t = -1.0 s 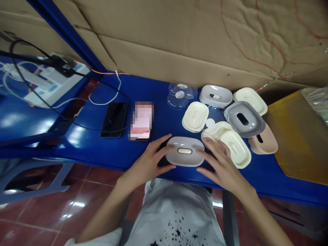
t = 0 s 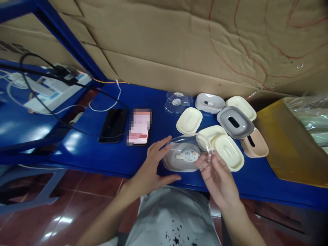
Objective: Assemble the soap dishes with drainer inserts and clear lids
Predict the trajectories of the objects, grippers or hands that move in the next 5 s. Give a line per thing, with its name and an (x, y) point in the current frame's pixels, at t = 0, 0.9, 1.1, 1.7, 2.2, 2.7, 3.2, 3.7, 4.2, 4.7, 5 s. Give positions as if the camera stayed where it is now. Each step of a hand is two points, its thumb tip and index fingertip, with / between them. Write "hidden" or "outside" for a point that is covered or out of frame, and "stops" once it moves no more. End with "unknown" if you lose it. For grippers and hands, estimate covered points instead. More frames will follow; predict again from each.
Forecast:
grey slotted soap dish: (180, 157) (173, 158) (169, 162) (172, 160) (174, 160) (174, 161) (175, 161) (175, 161) (178, 160) (150, 94) (145, 91)
clear lid with sticker: (189, 153) (176, 151) (172, 156) (175, 159) (175, 159) (175, 161) (177, 161) (176, 160) (180, 159) (151, 90) (145, 87)
left hand: (178, 174)/(171, 144) (172, 178)/(168, 143) (165, 177)/(162, 145) (169, 177)/(169, 149) (168, 178)/(167, 150) (168, 178)/(167, 151) (169, 178)/(172, 150) (170, 177)/(172, 150) (171, 175)/(173, 150) (152, 109)/(138, 85) (148, 102)/(135, 82)
right hand: (213, 156)/(204, 156) (186, 171)/(185, 150) (184, 175)/(179, 157) (184, 178)/(178, 172) (184, 176)/(176, 173) (183, 179)/(175, 174) (184, 179)/(179, 169) (185, 179)/(177, 167) (192, 176)/(195, 157) (193, 168)/(194, 151) (192, 168)/(189, 153)

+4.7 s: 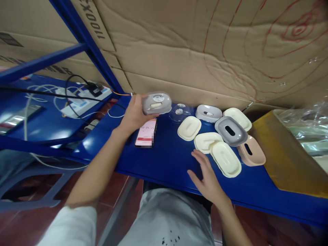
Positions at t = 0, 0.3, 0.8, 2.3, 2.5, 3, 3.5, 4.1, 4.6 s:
cream drainer insert: (189, 128) (189, 128) (189, 128) (185, 131) (183, 134) (184, 134) (177, 152) hidden hidden
grey slotted soap dish: (231, 131) (231, 131) (231, 131) (231, 131) (230, 130) (223, 133) (212, 136) (182, 153) (179, 155)
left hand: (157, 117)/(148, 98) (154, 111)/(146, 95) (166, 120)/(166, 102) (183, 147)/(179, 138) (178, 147)/(175, 135) (182, 145)/(178, 130) (169, 163)/(170, 144) (173, 173)/(177, 145) (174, 169)/(180, 151)
right hand: (190, 171)/(192, 154) (190, 170)/(187, 156) (189, 170)/(184, 161) (234, 165)/(244, 148) (237, 140)/(247, 127) (230, 144)/(233, 134) (217, 149)/(221, 128) (188, 167)/(187, 145) (186, 167)/(184, 148)

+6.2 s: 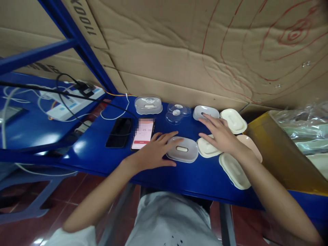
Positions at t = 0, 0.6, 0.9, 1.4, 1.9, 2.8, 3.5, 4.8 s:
grey slotted soap dish: (182, 150) (180, 148) (180, 148) (180, 148) (183, 146) (182, 146) (181, 147) (177, 106)
clear lid with sticker: (179, 109) (178, 115) (182, 122) (183, 149) (184, 144) (183, 144) (181, 145) (176, 102)
clear lid with sticker: (175, 115) (175, 115) (170, 128) stops
left hand: (176, 160)/(182, 138) (173, 133)/(175, 113) (176, 142)/(178, 117) (176, 170)/(190, 141) (177, 158)/(187, 142) (175, 157)/(183, 140) (175, 159)/(181, 142) (175, 115)/(178, 98)
right hand: (201, 132)/(198, 119) (177, 122)/(176, 112) (182, 130)/(181, 116) (190, 161)/(186, 147) (193, 157)/(187, 145) (190, 157)/(183, 143) (193, 156)/(183, 143) (206, 145)/(206, 127)

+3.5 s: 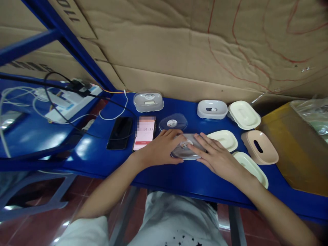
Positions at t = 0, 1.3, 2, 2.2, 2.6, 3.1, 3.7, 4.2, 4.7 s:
grey slotted soap dish: (187, 148) (180, 102) (177, 105) stops
clear lid with sticker: (187, 145) (179, 97) (176, 101) stops
cream drainer insert: (223, 141) (223, 141) (223, 141) (223, 141) (221, 145) (218, 144) (206, 148) (205, 146) (200, 142)
grey slotted soap dish: (212, 109) (212, 109) (212, 109) (212, 109) (212, 109) (212, 109) (212, 109) (213, 110) (223, 125)
left hand: (180, 160)/(186, 142) (178, 111)/(181, 92) (177, 111)/(178, 97) (177, 110)/(177, 98) (177, 111)/(180, 96) (179, 136)/(182, 124) (181, 134)/(185, 122) (194, 157)/(199, 146) (191, 152)/(195, 137)
right hand: (200, 157)/(189, 144) (214, 146)/(214, 124) (215, 146)/(211, 129) (214, 146)/(209, 130) (217, 145)/(212, 131) (223, 146)/(220, 132) (224, 140)/(219, 126) (223, 130)/(222, 118) (219, 136)/(222, 122)

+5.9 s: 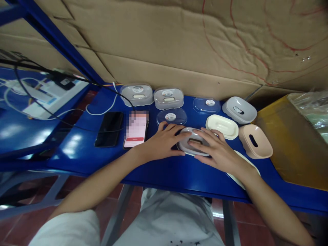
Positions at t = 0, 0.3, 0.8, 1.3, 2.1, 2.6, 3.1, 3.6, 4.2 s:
clear lid with sticker: (172, 118) (172, 118) (172, 118) (174, 119) (192, 141) (193, 139) (192, 137) stops
left hand: (184, 152)/(191, 135) (183, 150)/(190, 135) (182, 144)/(189, 133) (172, 130)/(174, 112) (187, 155)/(193, 136) (186, 151)/(196, 132) (187, 149)/(196, 131) (190, 151)/(197, 131) (189, 149)/(197, 129)
right hand: (197, 155)/(189, 145) (196, 154)/(187, 143) (194, 158)/(187, 140) (201, 145)/(196, 130) (202, 154)/(197, 133) (198, 153)/(196, 128) (197, 152)/(198, 127) (198, 153)/(201, 124) (196, 150)/(200, 125)

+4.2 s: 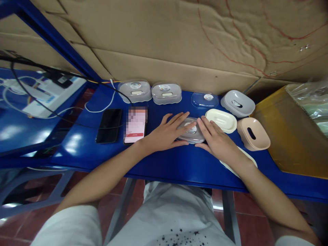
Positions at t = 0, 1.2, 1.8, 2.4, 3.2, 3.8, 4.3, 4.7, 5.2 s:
clear lid with sticker: (191, 128) (172, 107) stops
grey slotted soap dish: (191, 132) (172, 111) stops
cream drainer insert: (221, 121) (213, 123) (199, 134) (195, 136) hidden hidden hidden hidden hidden
grey slotted soap dish: (238, 104) (238, 104) (235, 103) (232, 109) (195, 134) stops
clear lid with sticker: hidden hidden hidden hidden (231, 104) (231, 104) (226, 107) (226, 107) (194, 134)
left hand: (188, 142)/(196, 123) (177, 125)/(182, 110) (187, 143)/(191, 134) (185, 144)/(189, 129) (184, 146)/(190, 127) (186, 148)/(188, 131) (186, 147)/(191, 127) (185, 146)/(191, 124) (184, 145)/(192, 120)
right hand: (195, 144)/(198, 118) (216, 133)/(212, 121) (232, 114)/(237, 101) (228, 118)/(234, 105) (198, 147)/(193, 133) (225, 121)/(226, 106) (225, 118)/(231, 107) (226, 116)/(229, 105) (205, 148)/(198, 134)

